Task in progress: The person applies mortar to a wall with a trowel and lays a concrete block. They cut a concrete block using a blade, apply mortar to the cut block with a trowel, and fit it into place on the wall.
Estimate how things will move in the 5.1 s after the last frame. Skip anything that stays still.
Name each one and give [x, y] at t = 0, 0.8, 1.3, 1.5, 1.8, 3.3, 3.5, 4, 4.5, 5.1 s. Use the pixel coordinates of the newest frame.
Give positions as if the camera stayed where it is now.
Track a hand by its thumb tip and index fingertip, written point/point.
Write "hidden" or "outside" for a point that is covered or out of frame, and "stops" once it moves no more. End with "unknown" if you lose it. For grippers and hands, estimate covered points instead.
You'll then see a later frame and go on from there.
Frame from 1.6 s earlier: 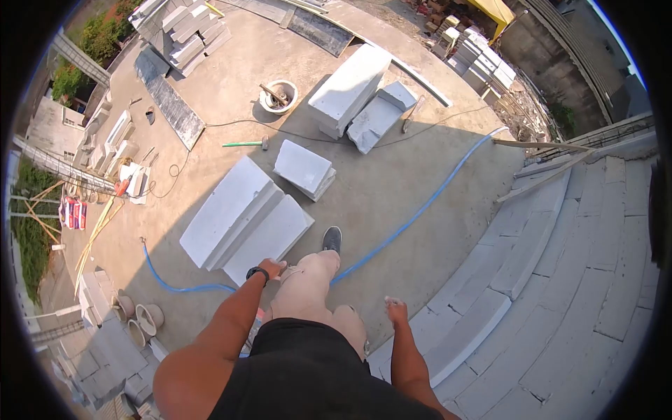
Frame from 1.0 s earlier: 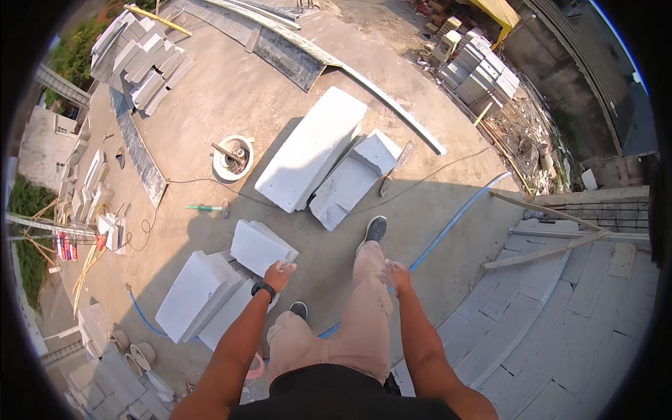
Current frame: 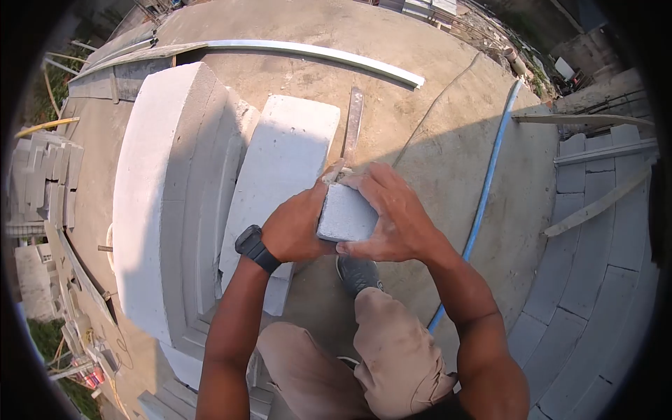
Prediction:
small white concrete block: [346, 213] [374, 251] [421, 228] [421, 229] [419, 229] stops
long steel machete: [353, 125] [402, 143] [423, 214] [431, 205] [458, 198] [485, 221] [414, 219] [416, 226] [427, 208] [446, 199]
left hand: [341, 245]/[334, 188] [367, 269]/[351, 233] [407, 244]/[403, 213] stops
right hand: [351, 244]/[352, 184] [404, 202]/[406, 202] [417, 270]/[425, 266] [428, 273]/[437, 267] [436, 284]/[452, 277] [439, 282]/[451, 274] [414, 274]/[424, 269] [416, 277]/[424, 274] [422, 275]/[433, 271] [432, 276]/[434, 272]

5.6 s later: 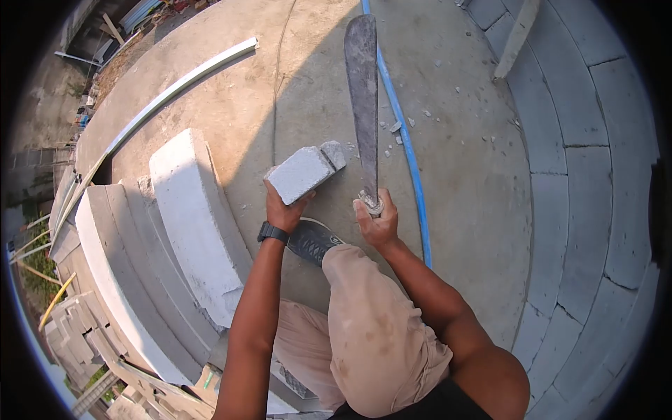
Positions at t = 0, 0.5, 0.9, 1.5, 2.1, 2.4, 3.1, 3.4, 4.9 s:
small white concrete block: [303, 173] [301, 174] [281, 175] [281, 171] [285, 173] [292, 180] [320, 187] [321, 175] [290, 176]
long steel machete: [365, 113] [329, 163] [348, 146] [306, 136] [319, 157] [322, 146] [300, 138] [316, 97] [299, 154]
left hand: [312, 193]/[284, 170] [313, 193]/[284, 169] [285, 192]/[269, 173] [278, 182]/[265, 166] [289, 194]/[268, 170] [276, 180]/[270, 169] [288, 172]/[303, 179] [292, 175]/[321, 181] [297, 197]/[265, 176]
right hand: [353, 203]/[362, 196] [350, 207]/[360, 204] [369, 202]/[380, 203] [353, 206]/[361, 200] [358, 212]/[369, 207] [361, 210]/[369, 206] [351, 195]/[355, 194] [351, 162]/[363, 161] [349, 212]/[356, 196]

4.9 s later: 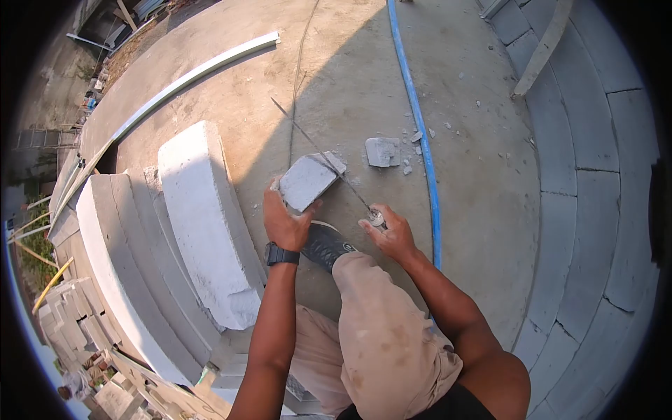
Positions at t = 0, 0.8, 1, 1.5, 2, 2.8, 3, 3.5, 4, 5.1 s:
small white concrete block: [310, 181] [313, 181] [314, 181] [314, 180] [315, 181] [228, 294] [227, 378] outside outside outside
long steel machete: [327, 161] [333, 150] [336, 159] [349, 170] [358, 180] [169, 196] [129, 238] [183, 362] hidden hidden
left hand: [315, 202]/[284, 178] [317, 202]/[287, 176] [317, 202]/[287, 175] [318, 202]/[289, 176] [317, 206]/[287, 180] [243, 311]/[214, 305] [241, 389]/[220, 389] outside outside outside/[506, 419]
right hand: [366, 221]/[375, 205] [371, 230]/[380, 213] [371, 215]/[378, 206] [377, 226]/[386, 220] [384, 234]/[393, 227] [280, 225]/[283, 204] [221, 266]/[223, 237] [297, 400]/[305, 389] outside [460, 415]/[457, 413]

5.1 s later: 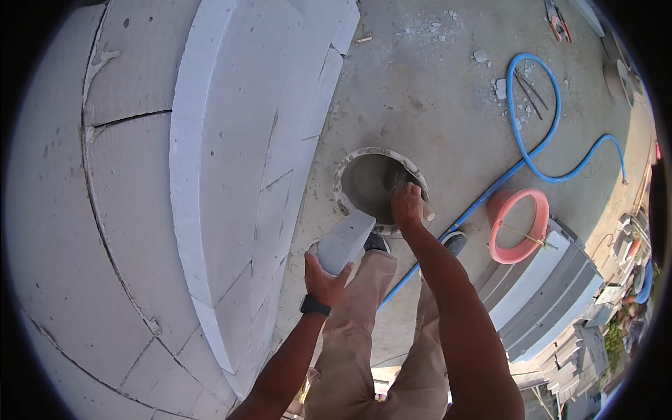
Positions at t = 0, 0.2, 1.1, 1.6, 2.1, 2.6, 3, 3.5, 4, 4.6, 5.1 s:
small white concrete block: [344, 240] [340, 233] [336, 234] [349, 234] [345, 233] [335, 230] [344, 224] [350, 226] [343, 225] [334, 225] [341, 222]
mortar trowel: [402, 187] [398, 188] [377, 199] [392, 235] [401, 198] [387, 192] [386, 225] [391, 238] [409, 212] [388, 207] [387, 233]
left hand: [351, 265]/[320, 252] [346, 256]/[319, 240] [340, 258]/[313, 239] [358, 254]/[330, 235] [347, 257]/[326, 230] [338, 252]/[317, 224] [348, 246]/[328, 219] [356, 248]/[331, 225] [343, 250]/[320, 229] [334, 249]/[312, 223] [346, 244]/[319, 221]
right hand: [398, 200]/[402, 193] [401, 201]/[406, 196] [394, 237]/[392, 222] [405, 285]/[408, 261] [393, 219]/[401, 211] [397, 229]/[396, 216] [405, 278]/[409, 253] [396, 295]/[405, 272] [395, 242]/[408, 230] [404, 254]/[407, 232] [395, 293]/[403, 268]

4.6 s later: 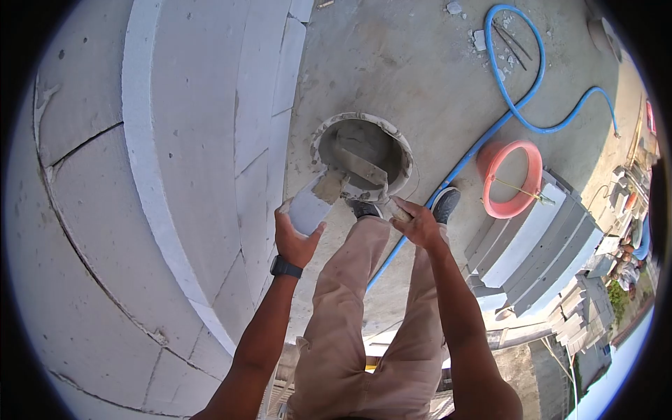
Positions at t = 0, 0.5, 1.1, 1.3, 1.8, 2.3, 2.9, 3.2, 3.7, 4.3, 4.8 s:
small white concrete block: [316, 201] [322, 196] [323, 187] [333, 185] [337, 188] [338, 193] [337, 193] [326, 193] [343, 165] hidden hidden
mortar trowel: [370, 174] [371, 202] [379, 163] [387, 183] [384, 204] [392, 172] [402, 199] [380, 167] [383, 171] stops
left hand: [321, 225]/[293, 202] [332, 218]/[299, 199] [322, 209]/[295, 200] [313, 197]/[306, 196] [308, 197]/[318, 197] [303, 206]/[321, 204] [306, 208]/[320, 206] [309, 220]/[300, 215] [345, 193]/[318, 214] unknown
right hand: [394, 220]/[394, 197] [390, 264]/[394, 237] [388, 203]/[392, 190] [401, 235]/[407, 214] [401, 267]/[411, 241] [398, 238]/[410, 211] [401, 256]/[415, 233] [391, 212]/[401, 199] [359, 221]/[353, 182] unknown

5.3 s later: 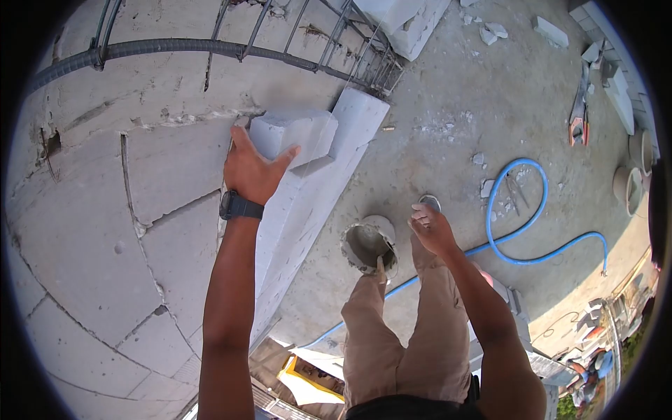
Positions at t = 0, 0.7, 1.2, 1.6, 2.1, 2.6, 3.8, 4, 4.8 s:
small white concrete block: [293, 139] [312, 137] stops
left hand: [294, 150]/[250, 133] [314, 153]/[284, 131] [320, 156]/[293, 132] [285, 153]/[282, 140] [288, 159]/[282, 151] [290, 162]/[284, 154] [287, 162]/[284, 153] [287, 160]/[282, 153] [291, 160]/[287, 161]
right hand: [411, 222]/[415, 207] [333, 155]/[350, 127] [335, 153]/[348, 126] [340, 144]/[350, 126] [343, 125]/[347, 125] [344, 122]/[348, 127] [362, 126]/[348, 138] [362, 126]/[350, 138] [341, 137]/[347, 136]

